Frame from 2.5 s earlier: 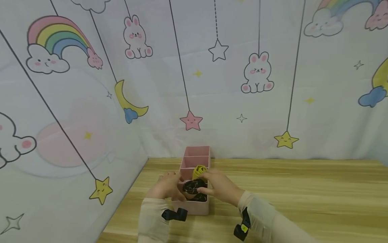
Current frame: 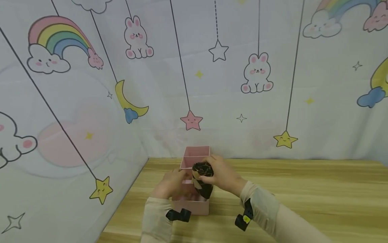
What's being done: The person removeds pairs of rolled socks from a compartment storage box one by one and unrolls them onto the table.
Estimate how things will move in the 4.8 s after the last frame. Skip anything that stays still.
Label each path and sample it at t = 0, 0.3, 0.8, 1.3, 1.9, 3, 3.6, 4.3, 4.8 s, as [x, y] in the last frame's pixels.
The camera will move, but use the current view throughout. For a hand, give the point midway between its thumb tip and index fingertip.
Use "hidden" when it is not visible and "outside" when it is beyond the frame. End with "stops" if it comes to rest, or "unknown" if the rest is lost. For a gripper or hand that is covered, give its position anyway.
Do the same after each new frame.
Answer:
brown argyle sock: [202, 179] [211, 178] [223, 187] [230, 202] [235, 202] [250, 196] [250, 196] [246, 200] [243, 194]
brown argyle sock: [202, 179] [211, 178] [223, 187] [230, 202] [235, 202] [250, 196] [250, 196] [246, 200] [243, 194]
left hand: [187, 184] [193, 181] [204, 181] [210, 188] [218, 189] [238, 198] [238, 196] [235, 196] [234, 203]
right hand: [197, 170] [206, 169] [218, 176] [225, 191] [233, 189] [243, 183] [242, 192] [239, 195] [238, 191]

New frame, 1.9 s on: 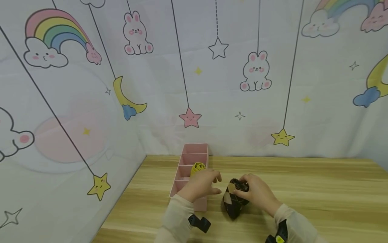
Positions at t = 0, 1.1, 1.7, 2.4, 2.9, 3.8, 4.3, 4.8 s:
brown argyle sock: [234, 198] [246, 194] [245, 195] [242, 198] [242, 195] [239, 194] stops
brown argyle sock: [234, 198] [246, 194] [245, 195] [242, 198] [242, 195] [239, 194] stops
left hand: [216, 186] [236, 194] [235, 193] [233, 193] [232, 200] [233, 210] [234, 211] [235, 213]
right hand: [231, 186] [240, 181] [239, 189] [237, 192] [236, 189] stops

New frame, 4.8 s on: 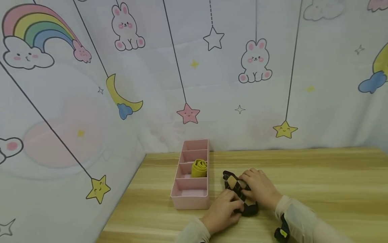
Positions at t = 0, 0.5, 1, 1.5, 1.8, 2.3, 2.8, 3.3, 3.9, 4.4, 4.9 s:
right hand: [236, 183] [236, 177] [235, 173] [235, 173] [235, 175] [235, 178] [233, 174] [233, 167] stops

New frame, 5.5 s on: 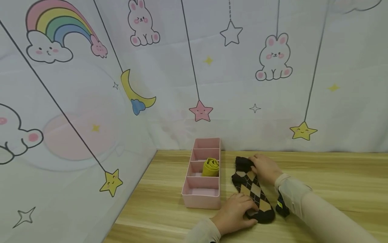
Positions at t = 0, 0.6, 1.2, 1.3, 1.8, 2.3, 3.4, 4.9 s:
brown argyle sock: [249, 188] [249, 186] [248, 183] [247, 183] [245, 179] [243, 179] [246, 182] [252, 179]
right hand: [245, 162] [247, 166] [250, 159] [250, 157] [249, 153] [249, 150] [250, 150] [245, 152]

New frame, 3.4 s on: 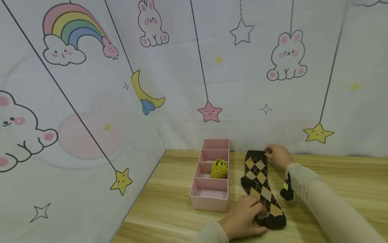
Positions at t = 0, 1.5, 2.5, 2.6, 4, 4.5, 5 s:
brown argyle sock: [259, 187] [261, 185] [281, 185] [286, 187] [292, 193] [290, 172] [290, 172]
brown argyle sock: [257, 187] [270, 189] stops
left hand: [262, 220] [260, 212] [277, 213] [283, 215] [289, 224] [270, 205] [241, 189]
right hand: [260, 152] [255, 154] [269, 151] [273, 153] [284, 161] [284, 159] [268, 155]

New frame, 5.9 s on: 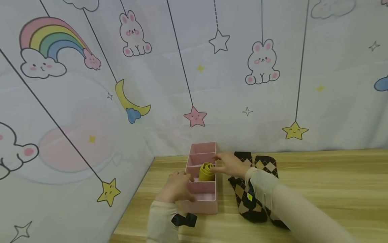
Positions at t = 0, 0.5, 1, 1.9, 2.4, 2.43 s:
rolled yellow socks: [207, 172] [207, 172] [206, 172] [206, 167] [208, 160] [209, 158]
right hand: [207, 163] [201, 170] [201, 172] [201, 161] [205, 152] [205, 152]

